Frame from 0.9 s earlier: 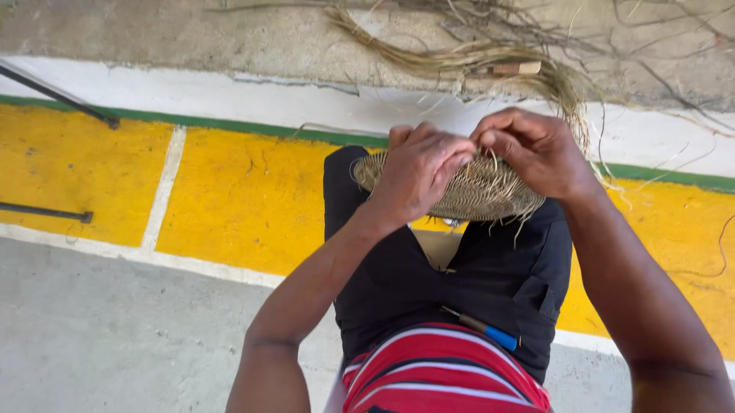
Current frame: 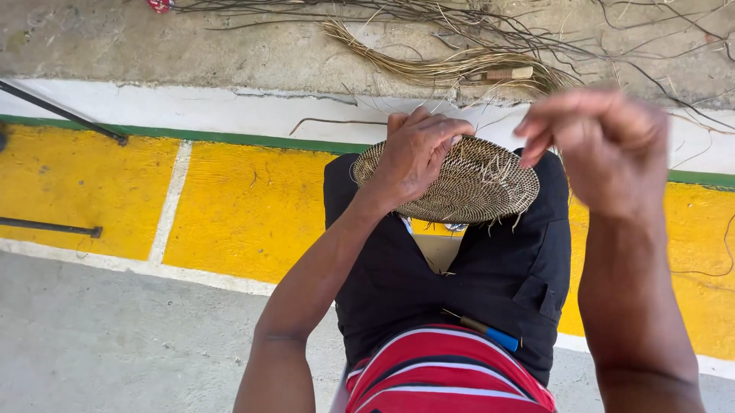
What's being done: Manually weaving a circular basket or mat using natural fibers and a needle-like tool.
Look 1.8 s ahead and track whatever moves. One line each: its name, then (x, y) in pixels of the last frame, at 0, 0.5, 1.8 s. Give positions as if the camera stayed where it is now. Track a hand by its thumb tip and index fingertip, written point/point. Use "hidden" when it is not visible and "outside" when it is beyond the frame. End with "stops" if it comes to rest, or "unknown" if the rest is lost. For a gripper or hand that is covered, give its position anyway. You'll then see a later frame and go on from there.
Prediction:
thin pale weaving fiber strand: (501, 118) (524, 139) (501, 123)
right hand: (557, 114)/(546, 117) (493, 126)/(493, 122) (486, 164)/(493, 159)

